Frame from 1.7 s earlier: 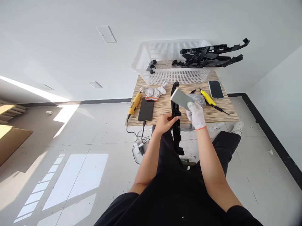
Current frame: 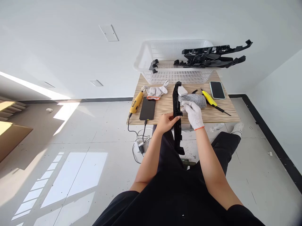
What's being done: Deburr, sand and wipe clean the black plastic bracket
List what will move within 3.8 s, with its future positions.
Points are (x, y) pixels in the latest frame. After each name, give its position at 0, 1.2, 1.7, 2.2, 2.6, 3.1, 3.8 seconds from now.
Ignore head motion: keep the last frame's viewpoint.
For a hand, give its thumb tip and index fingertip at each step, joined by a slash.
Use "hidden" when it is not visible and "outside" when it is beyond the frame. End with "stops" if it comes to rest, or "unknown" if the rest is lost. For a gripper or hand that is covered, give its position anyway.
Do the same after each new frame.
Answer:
long black plastic bracket: (177, 119) (169, 115) (172, 114) (165, 89) (168, 87) stops
yellow rotary tool: (137, 102) (137, 102) (137, 102) (136, 98) (132, 99) (134, 95) (137, 94)
left hand: (180, 116)/(175, 122) (168, 108)/(165, 104) (158, 103)/(152, 101) (136, 107)/(133, 105) (133, 107)/(129, 101) (136, 103)/(132, 98) (138, 102)/(133, 95)
right hand: (185, 104)/(182, 103) (186, 136)/(186, 123) (207, 128)/(205, 127) (188, 89)/(188, 96) (192, 88)/(193, 87) stops

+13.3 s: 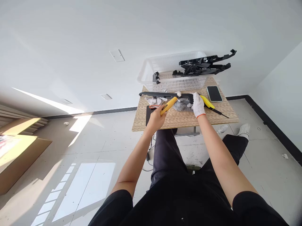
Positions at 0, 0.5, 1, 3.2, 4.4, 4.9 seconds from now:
long black plastic bracket: (168, 95) (168, 96) hidden (201, 133) (189, 124) (186, 128)
yellow rotary tool: (168, 105) (138, 105) (138, 110) (140, 112) stops
grey cloth: (183, 105) (183, 105) (183, 105) (180, 119) (174, 115) (177, 116)
left hand: (165, 112)/(165, 105) (139, 110)/(135, 106) (138, 115)/(134, 112) (188, 83)/(188, 84) (189, 110)/(191, 103) unknown

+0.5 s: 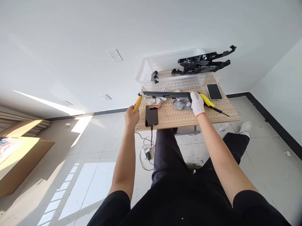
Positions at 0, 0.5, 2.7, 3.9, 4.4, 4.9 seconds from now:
long black plastic bracket: (167, 95) hidden (201, 132) (189, 123) (186, 127) (189, 126)
yellow rotary tool: (137, 105) (137, 109) (139, 112) stops
grey cloth: (182, 104) (182, 104) (178, 119) (174, 115) (176, 115) (176, 111)
left hand: (138, 110)/(134, 106) (137, 115)/(133, 112) (186, 81)/(187, 82) (188, 109)/(191, 102) unknown

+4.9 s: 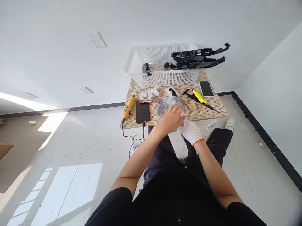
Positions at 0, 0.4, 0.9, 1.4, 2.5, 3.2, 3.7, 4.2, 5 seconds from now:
long black plastic bracket: (182, 122) (182, 129) (171, 123) (168, 124) (175, 104) (149, 102) (130, 118) (130, 129) (149, 135)
grey cloth: (169, 108) (169, 110) (164, 103) hidden (185, 133) (170, 128) (160, 135) (155, 140) (137, 129)
left hand: (186, 117)/(186, 112) (181, 111)/(178, 102) (163, 94)/(163, 95) unknown
right hand: (178, 125)/(182, 113) (178, 134)/(184, 122) (182, 155)/(184, 148) (188, 156)/(189, 148) (185, 144)/(186, 143) (177, 147)/(177, 138) (173, 153)/(172, 146) (169, 157)/(169, 149) (175, 163)/(172, 155)

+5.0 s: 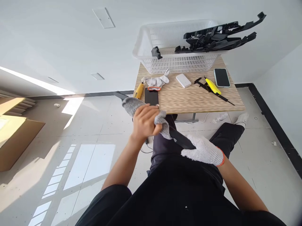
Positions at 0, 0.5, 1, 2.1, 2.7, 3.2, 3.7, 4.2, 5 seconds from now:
long black plastic bracket: (158, 122) (154, 124) (145, 121) (145, 124) (146, 129) (171, 130) (190, 130) (196, 130) (193, 126)
grey cloth: (146, 116) (154, 122) (165, 130) (170, 134) (166, 138) (164, 133) (181, 139) (195, 130) (189, 133)
left hand: (163, 123)/(165, 115) (171, 127)/(175, 118) (184, 137)/(187, 130) (193, 147)/(192, 136) (187, 139)/(178, 143) (178, 135)/(170, 130) (192, 140)/(187, 133) (171, 148)/(176, 143) (184, 140)/(186, 142)
right hand: (183, 151)/(180, 144) (181, 150)/(180, 143) (180, 149)/(181, 145) (182, 149)/(185, 147) (183, 149)/(188, 150) (200, 126)/(218, 111) (197, 120)/(197, 113) (220, 115)/(224, 98) (204, 116)/(211, 103)

